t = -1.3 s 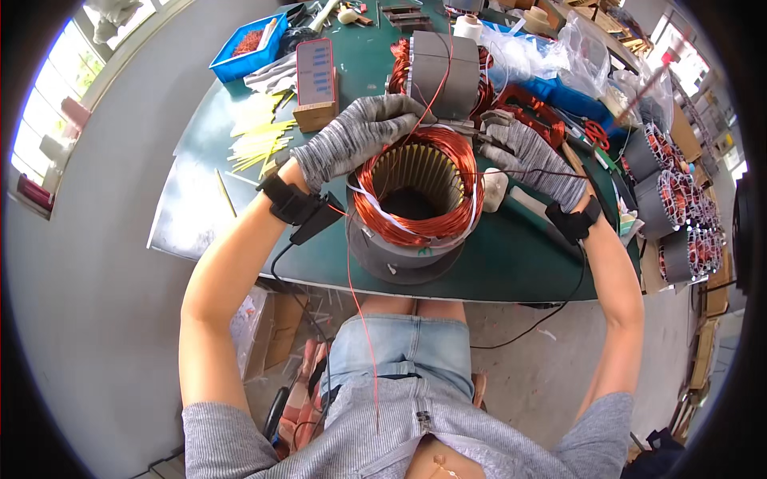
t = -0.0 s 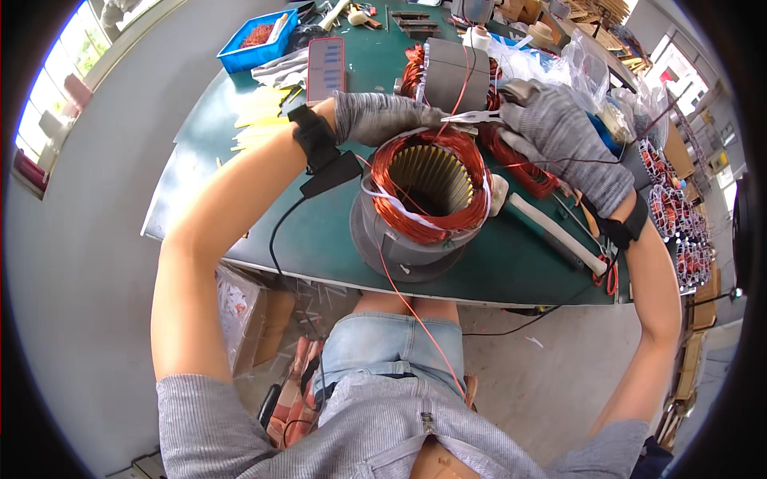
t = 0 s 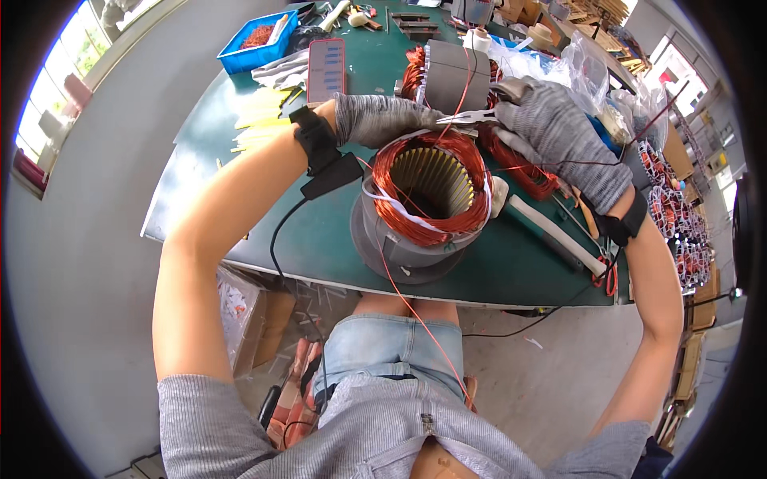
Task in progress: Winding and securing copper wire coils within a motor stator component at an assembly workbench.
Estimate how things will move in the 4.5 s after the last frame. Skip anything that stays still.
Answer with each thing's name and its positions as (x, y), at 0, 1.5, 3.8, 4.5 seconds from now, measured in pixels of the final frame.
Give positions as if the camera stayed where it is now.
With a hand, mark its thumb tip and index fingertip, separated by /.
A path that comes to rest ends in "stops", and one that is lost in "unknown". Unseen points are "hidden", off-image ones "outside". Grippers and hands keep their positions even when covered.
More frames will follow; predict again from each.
metal pliers: (475, 117) (438, 115) hidden hidden
left hand: (435, 132)/(448, 141) (436, 135)/(456, 134) (354, 141)/(371, 113) (105, 67)/(155, 15)
right hand: (501, 131)/(506, 114) (475, 118)/(473, 92) (477, 163)/(456, 136) (541, 125)/(536, 100)

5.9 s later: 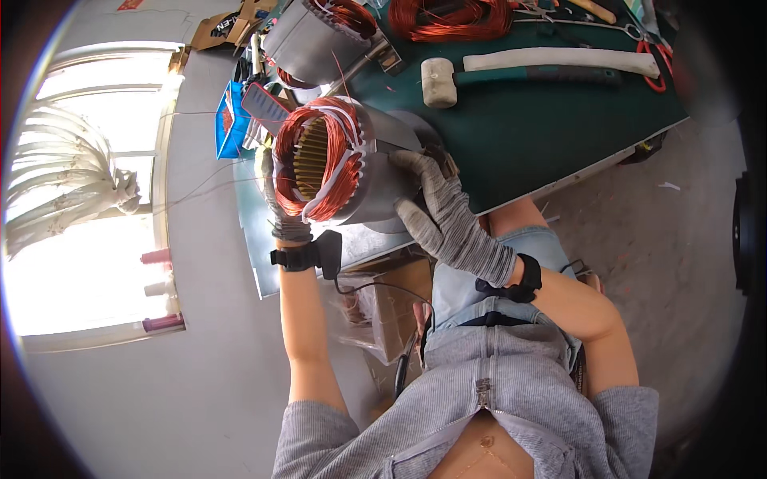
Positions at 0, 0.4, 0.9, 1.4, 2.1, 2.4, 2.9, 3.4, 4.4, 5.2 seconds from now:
grey motor stator with copper windings: (348, 165) (348, 162) (356, 156) (363, 152) (360, 153) (365, 148) (355, 153) (354, 151) (354, 155) (342, 164)
left hand: (269, 155)/(293, 135) (277, 182)/(292, 160) (299, 110)/(319, 88) (306, 104)/(325, 87) (297, 117)/(310, 96) (305, 111)/(313, 90) (289, 130)/(292, 109) (305, 148)/(306, 125) (289, 120)/(301, 116) (279, 141)/(292, 121)
right hand: (400, 207)/(401, 159) (397, 128)/(389, 97) (351, 87)/(337, 80) (348, 80)/(334, 75) (330, 76)/(322, 75) (325, 58)/(299, 56) (401, 92)/(393, 85) (340, 81)/(357, 73) (339, 108)/(326, 94) (330, 119)/(301, 106)

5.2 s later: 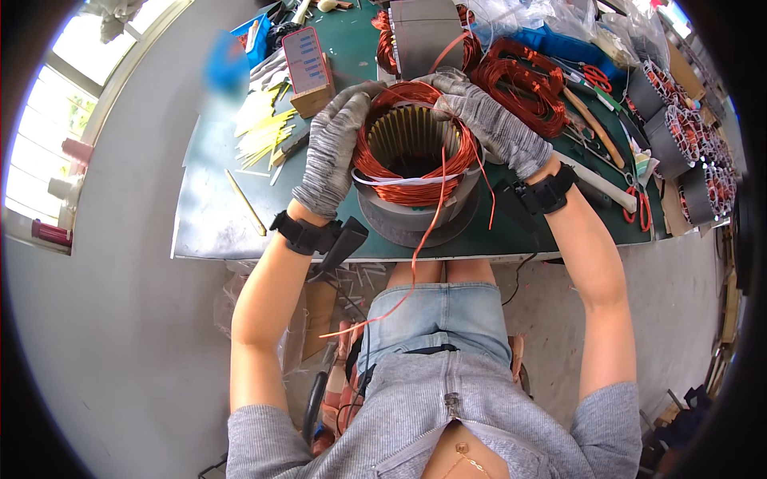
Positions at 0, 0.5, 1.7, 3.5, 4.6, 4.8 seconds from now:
grey motor stator with copper windings: (415, 158) (417, 157) (403, 141) (410, 157) (410, 157) (415, 152)
left hand: (363, 96)/(380, 88) (358, 105)/(369, 90) (472, 174)/(443, 143) (315, 74)/(329, 57) (290, 302)/(244, 263) (455, 181)/(440, 132)
right hand: (442, 116)/(419, 84) (431, 100)/(418, 87) (494, 132)/(496, 129) (386, 29)/(373, 34) (562, 36)/(527, 36) (450, 120)/(452, 106)

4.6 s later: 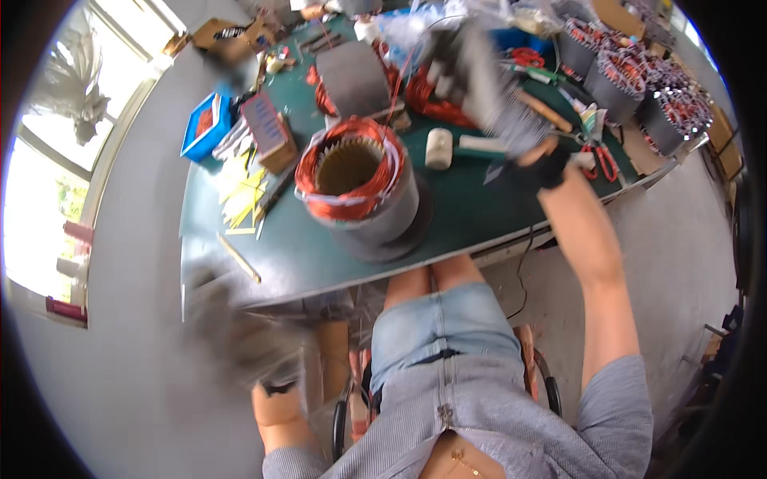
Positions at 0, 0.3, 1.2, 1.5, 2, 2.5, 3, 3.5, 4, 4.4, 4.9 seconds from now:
grey motor stator with copper windings: (360, 186) (362, 183) (348, 205) (345, 226) (348, 229) (361, 215) (356, 175) (333, 216) (333, 207) (340, 200) (362, 194)
thin white insulating sleeves: hidden hidden hidden hidden hidden (463, 10) (436, 80) (458, 157) (386, 100) (398, 82) (405, 72)
left hand: (266, 314)/(227, 288) (399, 197)/(370, 160) (292, 223)/(301, 214) (298, 190)/(303, 187) (312, 196)/(317, 192) (326, 198)/(332, 192) (299, 170)/(317, 157) (241, 231)/(242, 193) (376, 228)/(370, 205) (373, 262)/(371, 254) (221, 194)/(263, 198)
right hand: (457, 36)/(429, 49) (380, 147)/(382, 134) (438, 27)/(440, 19) (422, 36)/(423, 31) (435, 35)/(435, 37) (460, 28)/(461, 27) (463, 112)/(451, 119) (467, 182)/(456, 180) (396, 149)/(390, 155) (407, 128)/(399, 143) (418, 106)/(410, 134)

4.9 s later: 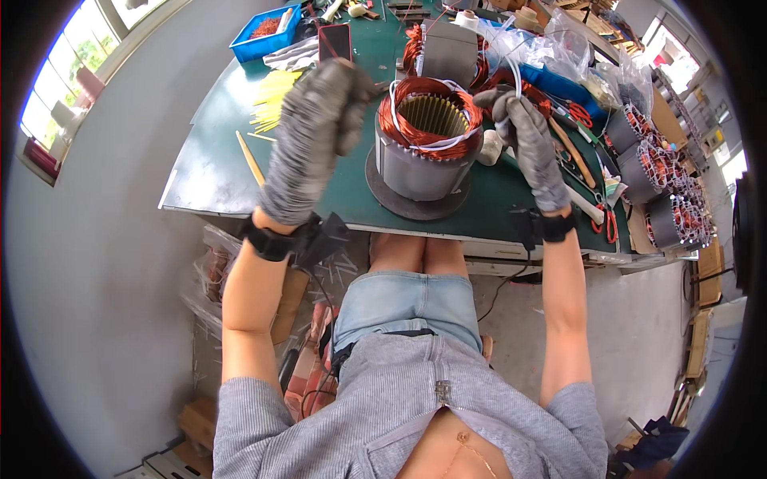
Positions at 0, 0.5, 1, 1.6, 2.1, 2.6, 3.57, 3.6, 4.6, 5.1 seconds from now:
thin white insulating sleeves: (515, 72) (536, 83) (552, 92) outside (611, 8) (608, 12) (613, 17) (613, 18) (587, 21) (489, 81)

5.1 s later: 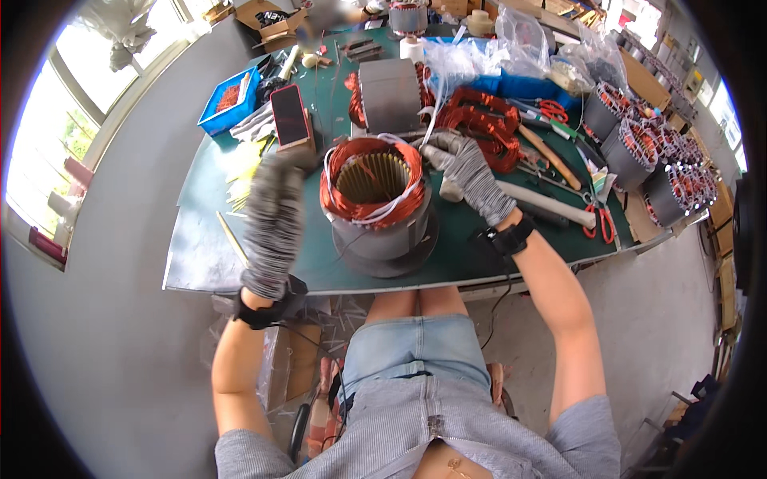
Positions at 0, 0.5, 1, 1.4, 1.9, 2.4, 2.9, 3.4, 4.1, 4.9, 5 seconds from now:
grey motor stator with copper windings: (376, 198) (376, 198) (376, 198) (376, 198) (376, 198) (376, 198) (376, 198) (376, 198) (376, 198) (391, 199) (393, 197)
thin white insulating sleeves: (434, 114) (553, 105) (630, 19) (651, 13) (644, 14) (587, 14) (484, 62) (446, 92) (457, 70) (395, 113) (397, 110)
left hand: (303, 173)/(308, 158) (432, 153)/(440, 152) (537, 70)/(536, 77) (532, 62)/(531, 67) (535, 66)/(530, 71) (501, 108)/(511, 107) (440, 140)/(447, 127) (391, 181)/(401, 169) (446, 135)/(458, 116) (386, 160)/(398, 152) (374, 161)/(387, 155)
right hand: (425, 151)/(418, 150) (514, 125)/(496, 121) (604, 29)/(578, 22) (613, 23)/(586, 11) (613, 27)/(589, 26) (566, 60)/(550, 61) (478, 107)/(468, 110) (444, 147)/(436, 151) (461, 18)/(448, 4) (495, 29)/(483, 42) (492, 57)/(484, 59)

